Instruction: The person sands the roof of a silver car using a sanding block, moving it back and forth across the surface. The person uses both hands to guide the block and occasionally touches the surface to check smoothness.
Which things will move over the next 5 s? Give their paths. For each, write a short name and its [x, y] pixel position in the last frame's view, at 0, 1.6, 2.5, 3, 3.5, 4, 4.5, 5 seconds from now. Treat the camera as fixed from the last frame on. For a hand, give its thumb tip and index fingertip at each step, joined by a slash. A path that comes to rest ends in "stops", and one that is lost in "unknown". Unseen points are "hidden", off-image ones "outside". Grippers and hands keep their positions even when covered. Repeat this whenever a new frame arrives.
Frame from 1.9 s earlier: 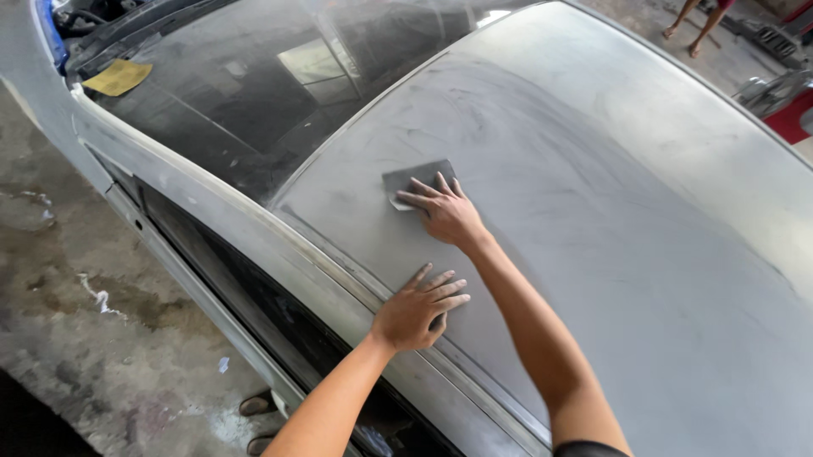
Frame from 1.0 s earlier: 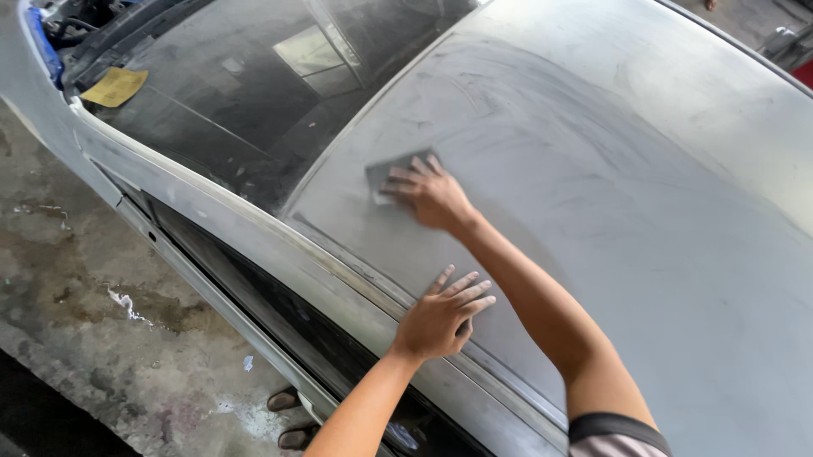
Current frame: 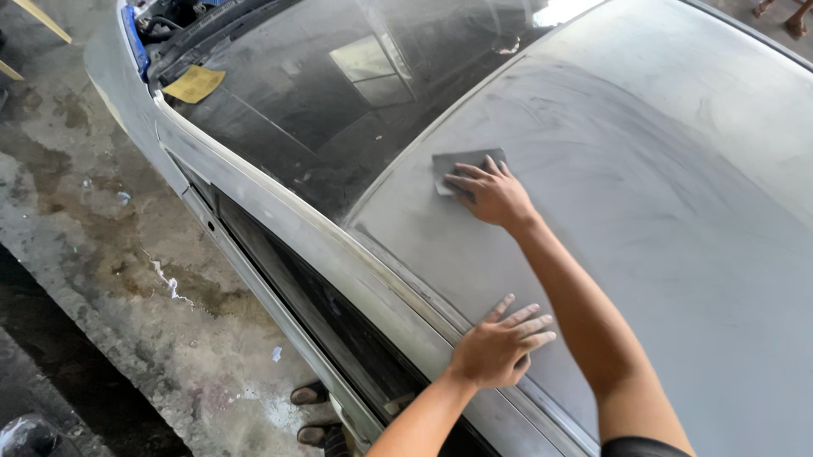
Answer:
dark gray sandpaper sheet: [467, 171] [632, 391] hidden hidden hidden [718, 415] [691, 407] [562, 358]
right hand: [468, 190]/[454, 171] [619, 426]/[605, 383] [618, 447]/[622, 446] unknown

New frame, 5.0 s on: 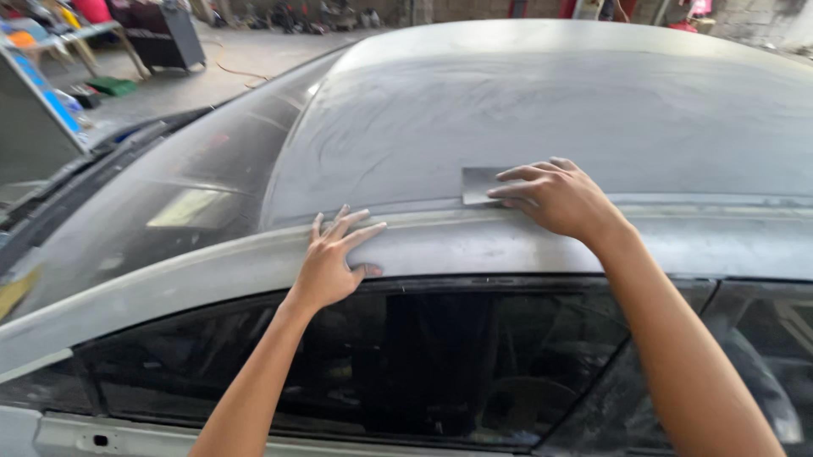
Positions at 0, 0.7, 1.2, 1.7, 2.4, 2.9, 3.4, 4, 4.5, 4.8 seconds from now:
dark gray sandpaper sheet: [498, 185] [494, 196] [363, 205] [359, 205] [339, 205] [335, 198] [334, 196] [333, 192] [333, 206] [332, 202]
left hand: [380, 272]/[385, 228] [364, 291]/[368, 257] [310, 283]/[301, 246] [309, 281]/[304, 238] [309, 273]/[292, 235] [311, 265]/[291, 229] [310, 188]/[316, 175] [307, 224]/[310, 206] [285, 255]/[287, 237] [286, 258]/[288, 238]
right hand: [506, 206]/[493, 197] [515, 233]/[476, 203] [374, 241]/[346, 220] [364, 241]/[344, 218] [340, 234]/[319, 224] [335, 224]/[315, 214] [344, 212]/[348, 175] [365, 203]/[338, 197] [340, 241]/[319, 231] [337, 234]/[316, 224]

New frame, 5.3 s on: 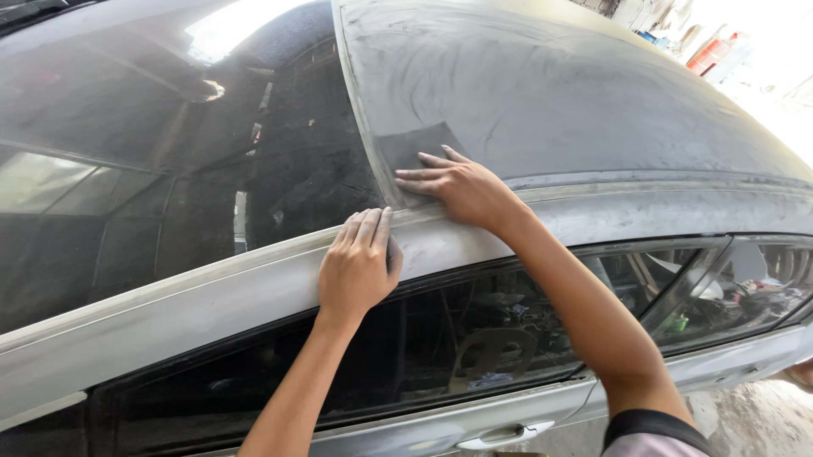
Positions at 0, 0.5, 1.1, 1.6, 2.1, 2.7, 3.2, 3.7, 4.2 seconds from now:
right hand: [436, 198]/[398, 186] [439, 202]/[401, 190] [431, 201]/[399, 194] [431, 203]/[395, 193] [433, 206]/[406, 199] [418, 209]/[396, 197] [420, 209]/[396, 194] [443, 180]/[401, 167] [422, 209]/[395, 199]

